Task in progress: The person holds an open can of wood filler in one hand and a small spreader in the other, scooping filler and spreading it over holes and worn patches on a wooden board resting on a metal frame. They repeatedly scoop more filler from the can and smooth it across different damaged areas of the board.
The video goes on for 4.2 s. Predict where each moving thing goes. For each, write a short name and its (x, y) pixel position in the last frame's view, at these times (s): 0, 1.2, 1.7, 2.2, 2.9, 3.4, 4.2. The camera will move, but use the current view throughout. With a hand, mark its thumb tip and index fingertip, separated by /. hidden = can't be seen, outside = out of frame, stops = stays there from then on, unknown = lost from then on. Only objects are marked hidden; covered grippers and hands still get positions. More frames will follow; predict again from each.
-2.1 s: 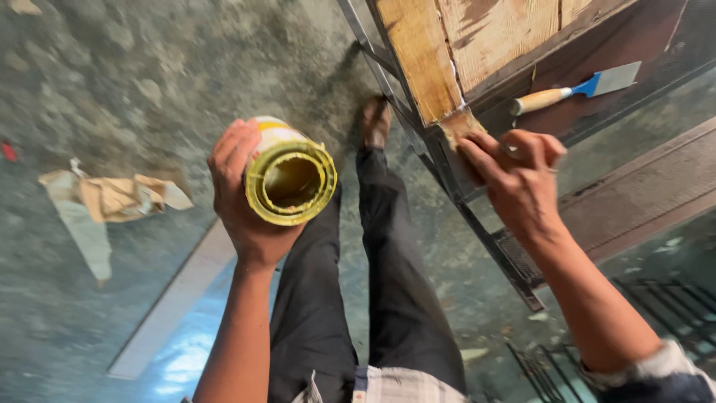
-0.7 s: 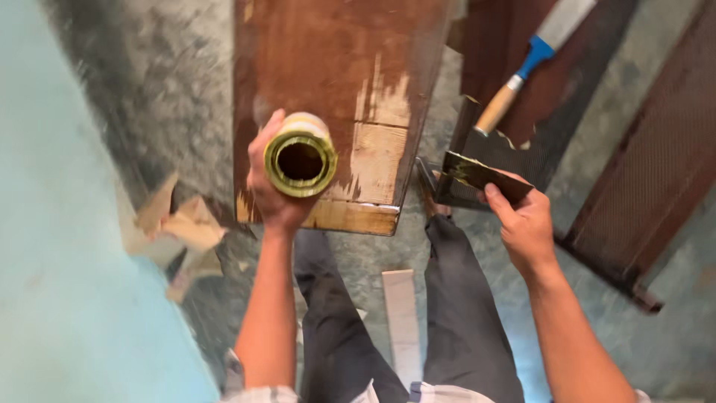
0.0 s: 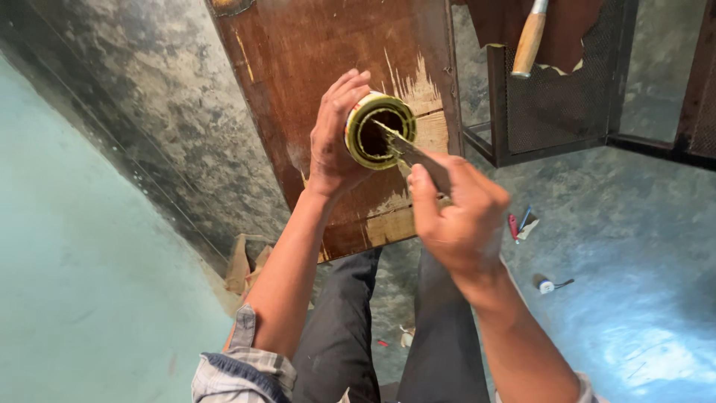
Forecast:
open yellow-rimmed can of wood filler: (379, 130) (386, 180) (360, 53) (347, 25) (357, 39) (360, 43) (363, 42)
small flat brown spreader: (414, 158) (393, 227) (401, 241) (402, 190) (407, 204) (413, 224) (385, 200)
left hand: (398, 138)/(368, 89) (375, 188)/(409, 149) (357, 94)/(381, 21) (336, 81)/outside (340, 93)/(399, 9) (350, 95)/(393, 15) (352, 95)/(398, 12)
right hand: (423, 166)/(423, 149) (405, 218)/(408, 197) (399, 247)/(411, 245) (386, 214)/(406, 194) (373, 222)/(410, 210) (384, 231)/(414, 224) (367, 223)/(402, 205)

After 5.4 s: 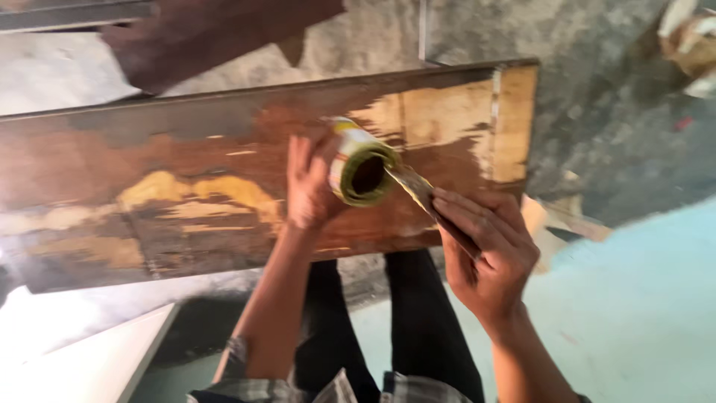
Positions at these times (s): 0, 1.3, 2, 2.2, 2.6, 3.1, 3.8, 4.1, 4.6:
open yellow-rimmed can of wood filler: (358, 166) (336, 152) (257, 157) (255, 158) (262, 156) (268, 156) (156, 249) (106, 249) (164, 226)
small flat brown spreader: (433, 209) (461, 104) (436, 126) (423, 141) (442, 133) (512, 96) (317, 110) (233, 132) (484, 122)
left hand: (369, 179)/(340, 134) (366, 163)/(325, 118) (296, 166)/(250, 125) (268, 158)/(245, 121) (286, 164)/(249, 119) (290, 163)/(263, 123) (181, 254)/(138, 216) (135, 249)/(79, 217) (194, 233)/(139, 195)
right hand: (440, 212)/(440, 199) (476, 136)/(465, 116) (451, 152)/(433, 131) (444, 168)/(425, 148) (458, 162)/(443, 139) (515, 103)/(517, 92) (315, 122)/(322, 100) (254, 154)/(242, 131) (485, 133)/(487, 125)

